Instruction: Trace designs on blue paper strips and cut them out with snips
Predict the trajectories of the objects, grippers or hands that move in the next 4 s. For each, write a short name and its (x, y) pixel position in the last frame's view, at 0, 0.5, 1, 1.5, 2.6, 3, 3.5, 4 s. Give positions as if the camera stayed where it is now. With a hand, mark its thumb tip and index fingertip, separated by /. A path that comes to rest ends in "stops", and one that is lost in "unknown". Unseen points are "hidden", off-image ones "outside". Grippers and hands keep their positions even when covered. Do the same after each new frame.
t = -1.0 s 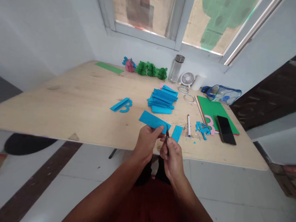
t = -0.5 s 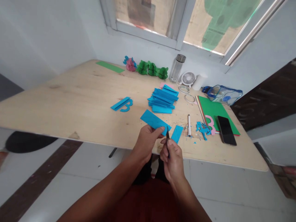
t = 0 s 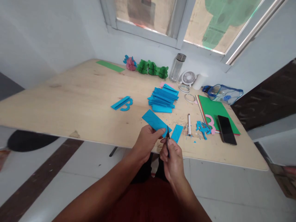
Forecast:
blue folded paper strip: (156, 123) (155, 123) (154, 124) (156, 124) (156, 125) (156, 129) (155, 131) (157, 128)
small black snips: (168, 139) (167, 140) (166, 143) (165, 143) (164, 143) (164, 146) (163, 147) (163, 145)
left hand: (167, 131)/(162, 136) (167, 132)/(161, 136) (165, 133)/(162, 136) (165, 133)/(162, 137) (164, 133)/(160, 140) (164, 138)/(159, 145) (162, 139)/(159, 147) (162, 135)/(162, 141)
right hand: (170, 139)/(163, 143) (170, 140)/(162, 145) (168, 142)/(161, 147) (167, 143)/(160, 147) (165, 144)/(159, 149) (166, 147)/(158, 151) (165, 149)/(157, 154) (165, 146)/(157, 152)

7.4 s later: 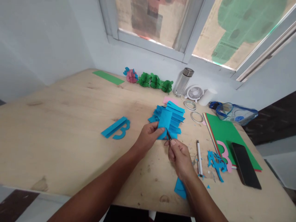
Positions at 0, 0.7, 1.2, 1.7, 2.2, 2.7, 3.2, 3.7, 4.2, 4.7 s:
left hand: (167, 129)/(165, 133) (167, 131)/(164, 135) (167, 131)/(164, 135) (168, 130)/(164, 135) (167, 130)/(164, 135) (166, 129)/(162, 135) (165, 131)/(161, 136) (165, 131)/(161, 137) (165, 128)/(160, 133) (164, 125)/(160, 130)

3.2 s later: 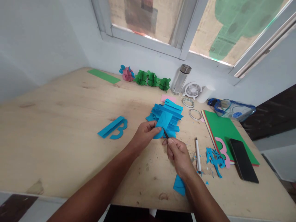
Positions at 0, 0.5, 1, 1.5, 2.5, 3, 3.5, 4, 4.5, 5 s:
small black snips: (166, 136) (167, 135) (168, 135) (167, 134) (169, 141) (170, 145) stops
left hand: (162, 129)/(159, 135) (163, 129)/(158, 135) (162, 126)/(158, 131) (161, 123)/(157, 129) (171, 133)/(168, 132) (166, 127)/(165, 131) (166, 129)/(161, 133) stops
right hand: (169, 138)/(164, 147) (170, 138)/(164, 147) (169, 138)/(164, 145) (169, 138)/(163, 145) (172, 138)/(168, 146) (171, 136)/(171, 151) (170, 138)/(164, 144) stops

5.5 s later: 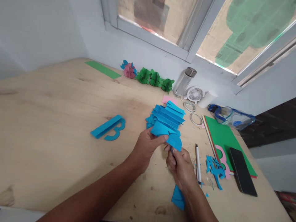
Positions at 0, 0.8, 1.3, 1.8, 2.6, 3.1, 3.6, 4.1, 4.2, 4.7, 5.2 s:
blue folded paper strip: (167, 134) (166, 135) (166, 136) (163, 137) (166, 141) (164, 140) (165, 142) (163, 142) (163, 142) (162, 143) (160, 142)
small black snips: (172, 152) (171, 154) (170, 147) (169, 140) (170, 139) (169, 141) (170, 141) (169, 142) stops
left hand: (171, 136)/(165, 141) (169, 133)/(167, 135) (169, 135)/(165, 137) (169, 133)/(167, 130) (171, 135)/(169, 133) (170, 134)/(167, 133) (170, 136)/(168, 135) (169, 135)/(165, 138) (169, 135)/(165, 138) (169, 137)/(164, 138) (167, 135)/(161, 137)
right hand: (173, 146)/(166, 152) (172, 144)/(166, 154) (173, 144)/(165, 155) (172, 145)/(171, 160) (174, 144)/(171, 158) (172, 145)/(171, 161) (173, 145)/(172, 159) (172, 145)/(170, 160) (172, 145)/(171, 160) (171, 145)/(167, 156) (172, 144)/(166, 154)

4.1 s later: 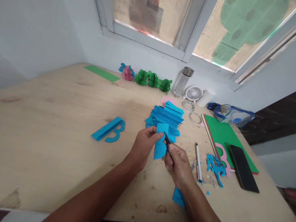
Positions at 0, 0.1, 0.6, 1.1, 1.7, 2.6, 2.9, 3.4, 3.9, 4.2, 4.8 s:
blue folded paper strip: (161, 141) (161, 141) (160, 142) (159, 142) (160, 143) (164, 142) (164, 141) (166, 142) (165, 142) (166, 143) (169, 147)
left hand: (166, 135)/(163, 137) (166, 135)/(163, 138) (166, 136)/(162, 138) (165, 134)/(159, 137) (166, 134)/(160, 137) (167, 133)/(162, 136) (167, 133)/(161, 136) (168, 134)/(162, 139) (167, 133)/(161, 138) (168, 134)/(162, 138) (172, 137)/(165, 143)
right hand: (170, 144)/(170, 159) (170, 144)/(170, 159) (170, 144)/(166, 155) (170, 143)/(165, 153) (170, 144)/(170, 158) (172, 144)/(172, 159) (173, 144)/(173, 159) (174, 143)/(173, 159) (174, 144)/(174, 158) stops

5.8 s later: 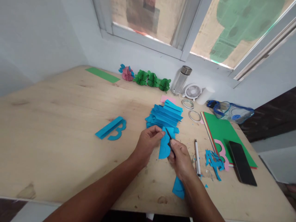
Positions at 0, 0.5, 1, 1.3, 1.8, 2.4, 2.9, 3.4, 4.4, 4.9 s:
blue folded paper strip: (166, 143) (167, 143) (168, 143) (168, 143) (168, 143) (166, 143) (164, 143) (164, 144) (160, 145) (157, 146)
right hand: (171, 139)/(172, 152) (172, 139)/(173, 152) (172, 139)/(172, 152) (172, 139)/(172, 152) (172, 139)/(172, 152) (171, 139)/(172, 152) (171, 139)/(172, 152) (170, 139)/(171, 151) (169, 139)/(171, 154) (169, 140)/(163, 148)

